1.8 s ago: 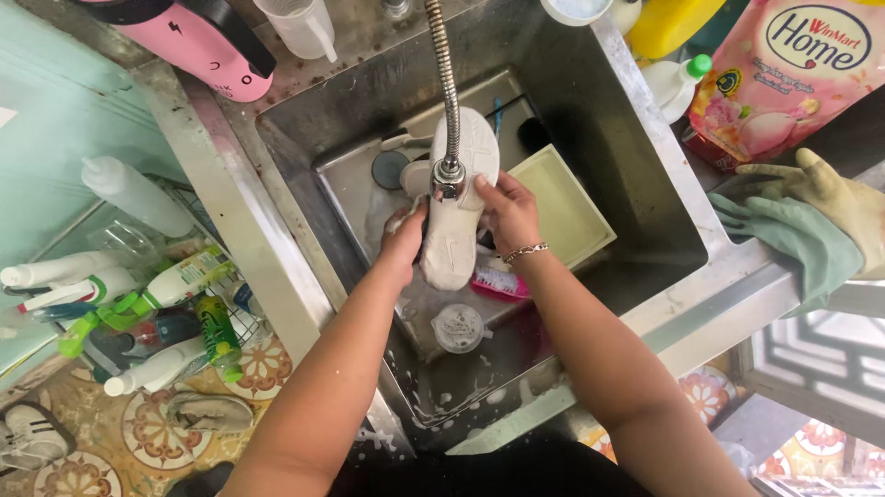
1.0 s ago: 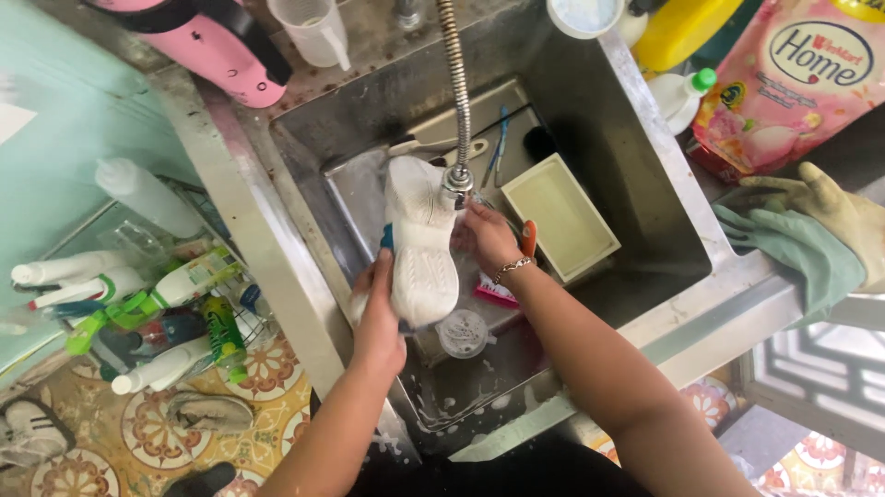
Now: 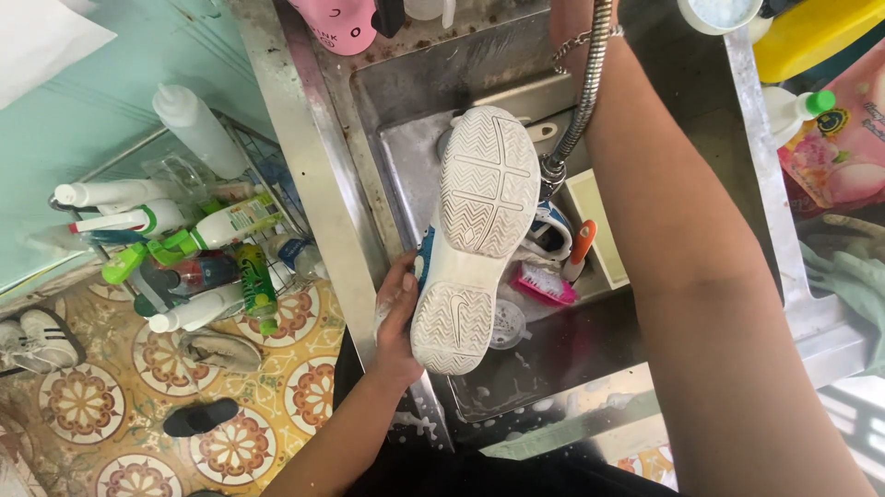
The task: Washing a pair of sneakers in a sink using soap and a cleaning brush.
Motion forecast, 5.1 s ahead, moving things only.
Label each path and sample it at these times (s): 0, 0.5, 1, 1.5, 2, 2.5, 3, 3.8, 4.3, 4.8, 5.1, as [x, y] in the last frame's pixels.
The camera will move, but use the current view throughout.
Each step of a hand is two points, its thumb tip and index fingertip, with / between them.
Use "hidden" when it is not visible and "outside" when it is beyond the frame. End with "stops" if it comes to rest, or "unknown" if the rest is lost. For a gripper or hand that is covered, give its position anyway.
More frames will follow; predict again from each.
blue and white sneaker: [473, 240] [471, 239] [433, 241] [454, 301] [498, 376] [496, 370] [567, 389] [556, 380] [600, 278] [601, 287] [577, 290]
pink scrub brush: [543, 284] [543, 284] [533, 283] [656, 280] [623, 363] [605, 369] [630, 391] [609, 378] [636, 317] [644, 318] [619, 312]
left hand: [408, 276]/[433, 253] [392, 298]/[431, 255] [381, 285]/[429, 249] [442, 342]/[475, 281] [486, 412]/[494, 377] outside/[535, 425] [688, 483]/[642, 416] [644, 395]/[622, 376] [258, 205]/[258, 192] [277, 207]/[281, 206] [264, 218]/[273, 209]
right hand: outside [557, 253]/[561, 248] [545, 279]/[538, 271] [651, 281]/[655, 255] [607, 398]/[636, 348] [573, 407]/[610, 361] [600, 427]/[625, 393] [535, 460]/[602, 381] [604, 342]/[634, 302] [616, 337]/[637, 284] [594, 341]/[603, 287]

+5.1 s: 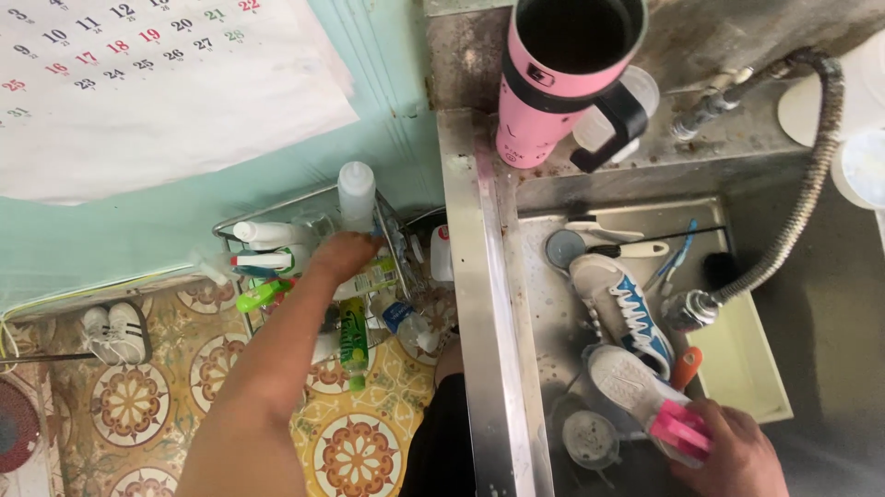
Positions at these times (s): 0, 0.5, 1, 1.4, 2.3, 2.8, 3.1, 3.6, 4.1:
blue and white sneaker: [644, 396] [617, 399] [618, 400] [610, 381] [604, 401] stops
pink scrub brush: [682, 429] [656, 418] [656, 413] [651, 358] [659, 407] stops
small white soap bottle: hidden hidden hidden [414, 310] outside outside [743, 417] [865, 225] outside
white pump head with tube: hidden hidden [370, 241] [347, 290] outside outside [577, 390] [540, 357] [544, 355]
small white bowl: [864, 168] [864, 168] [864, 168] [864, 168] [864, 168] [864, 168] [864, 168] [843, 174] outside
left hand: [360, 256]/[369, 249] [363, 249]/[373, 243] [360, 250]/[364, 240] [382, 309]/[379, 289] outside outside [583, 389]/[582, 393] [537, 356]/[537, 345] [542, 351]/[543, 345]
right hand: [672, 462]/[690, 408] [647, 457]/[660, 392] [648, 452]/[663, 387] [644, 411]/[684, 366] outside outside [709, 405]/[720, 408] [824, 197]/[818, 203] [877, 381]/outside

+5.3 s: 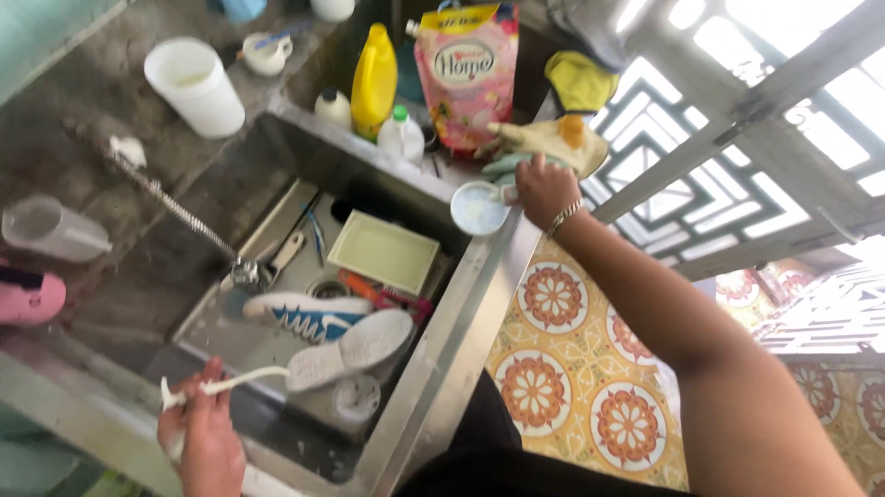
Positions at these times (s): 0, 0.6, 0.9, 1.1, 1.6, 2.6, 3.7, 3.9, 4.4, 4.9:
small white soap bottle: [517, 191] [510, 190] [507, 192] [510, 190] [508, 197] [515, 189] [354, 388] [360, 394] [375, 426] [380, 422]
white pump head with tube: [207, 388] [217, 377] [215, 378] [214, 375] [216, 378] [217, 383] [290, 393] [314, 390] [345, 399] [356, 382]
left hand: [198, 392]/[194, 390] [207, 372]/[207, 374] [207, 370]/[206, 373] [204, 370]/[206, 374] [206, 371]/[207, 377] [203, 393]/[210, 384] [315, 392]/[306, 384] [332, 401]/[327, 378] [366, 431]/[377, 376] [354, 426]/[367, 363]
right hand: [516, 193]/[529, 175] [517, 186]/[528, 178] [516, 188]/[528, 182] [514, 193]/[530, 183] [512, 193]/[523, 176] [493, 206]/[509, 197] [344, 400]/[354, 380] [352, 404]/[360, 386] [396, 469]/[354, 447] [401, 467]/[392, 460]

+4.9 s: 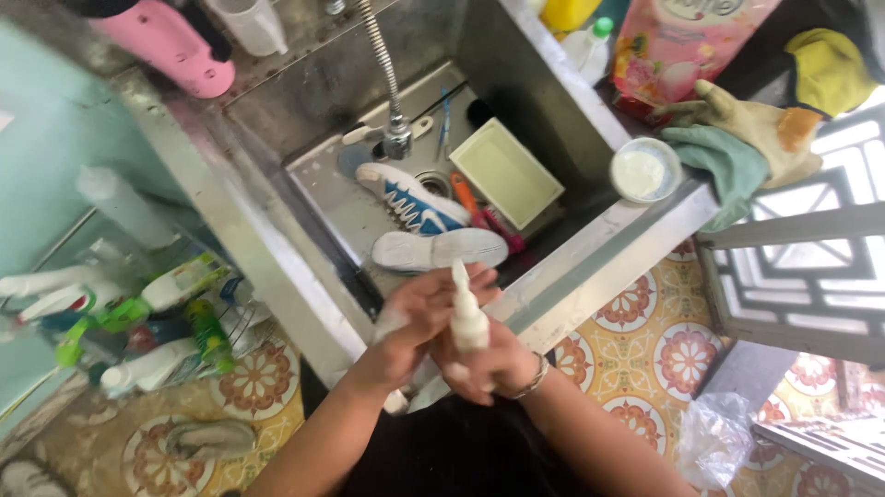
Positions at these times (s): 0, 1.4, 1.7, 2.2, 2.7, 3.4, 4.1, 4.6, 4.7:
blue and white sneaker: [440, 250] [449, 255] [455, 256] [447, 263] [449, 288] [403, 316] [403, 312] [416, 310] [416, 309]
small white soap bottle: [469, 327] [544, 256] [567, 295] [488, 344] [492, 370] [466, 365] [440, 373] [427, 375] [426, 374]
white pump head with tube: [460, 280] [575, 208] [585, 246] [475, 308] [491, 315] [458, 314] [457, 311] [451, 316] [451, 315]
left hand: [456, 319]/[477, 268] [398, 224]/[384, 237] [439, 232]/[403, 240] [377, 285]/[393, 276] [384, 309]/[402, 301] [440, 362]/[429, 337] [449, 394]/[441, 360] [427, 406]/[436, 385] [428, 404]/[436, 379]
right hand: [470, 376]/[459, 366] [550, 234]/[545, 216] [589, 264]/[596, 234] [494, 326]/[487, 303] [497, 332]/[494, 304] [471, 324]/[473, 317] [470, 315]/[443, 316] [465, 327]/[450, 319] [463, 322]/[450, 313]

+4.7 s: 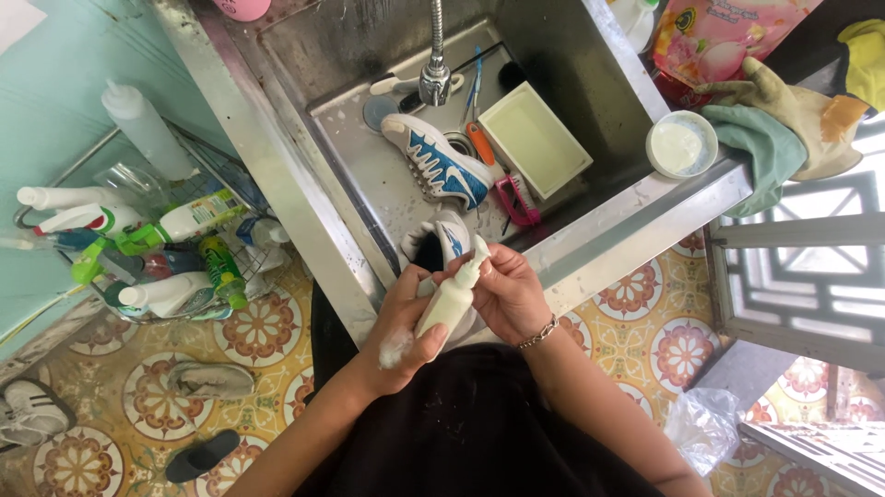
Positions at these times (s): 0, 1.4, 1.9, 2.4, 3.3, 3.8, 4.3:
blue and white sneaker: [440, 248] [427, 270] [439, 254] [444, 253] stops
small white soap bottle: [444, 312] [506, 306] [489, 316] [487, 317] [486, 315] [485, 318] [491, 309]
white pump head with tube: [476, 257] [497, 278] [476, 288] [472, 296] [471, 288] [471, 300] [480, 284]
left hand: [448, 335]/[452, 319] [344, 269]/[377, 257] [354, 270]/[394, 251] [358, 269]/[398, 251] [366, 269]/[408, 254] stops
right hand: [486, 266]/[474, 257] [485, 324]/[506, 265] [467, 326]/[490, 283] [468, 319]/[486, 289] [467, 322]/[482, 285] [468, 320]/[481, 289] [471, 319]/[488, 282]

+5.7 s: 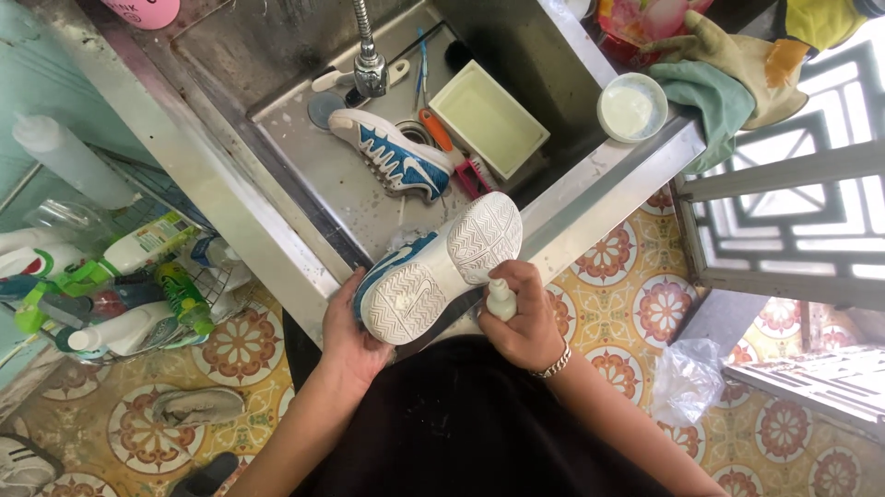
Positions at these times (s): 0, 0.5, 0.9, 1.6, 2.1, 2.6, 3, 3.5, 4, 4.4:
blue and white sneaker: [440, 269] [440, 271] [440, 271] [439, 273] [439, 267] [437, 269] [438, 270] [439, 271] [438, 288] [442, 274]
small white soap bottle: [501, 301] [519, 288] [520, 292] [633, 266] [634, 250] [519, 285] [513, 294] [512, 293] [546, 257] [512, 285]
white pump head with tube: [495, 282] [513, 268] [514, 273] [682, 223] [682, 217] [513, 260] [509, 271] [510, 274] [544, 224] [510, 267]
left hand: [361, 268]/[391, 266] [363, 270]/[391, 269] [362, 272]/[392, 269] [364, 272]/[394, 268] [361, 268]/[393, 263] [356, 271]/[389, 268] [355, 270]/[387, 268] [356, 272]/[394, 269] [347, 294]/[362, 272] [347, 293]/[376, 274]
right hand: [487, 309]/[499, 270] [503, 295]/[520, 257] [505, 301]/[521, 261] [704, 246]/[661, 222] [657, 243]/[626, 245] [511, 284]/[527, 250] [488, 299]/[514, 263] [492, 298]/[515, 264] [515, 265]/[549, 222] [493, 293]/[510, 256]

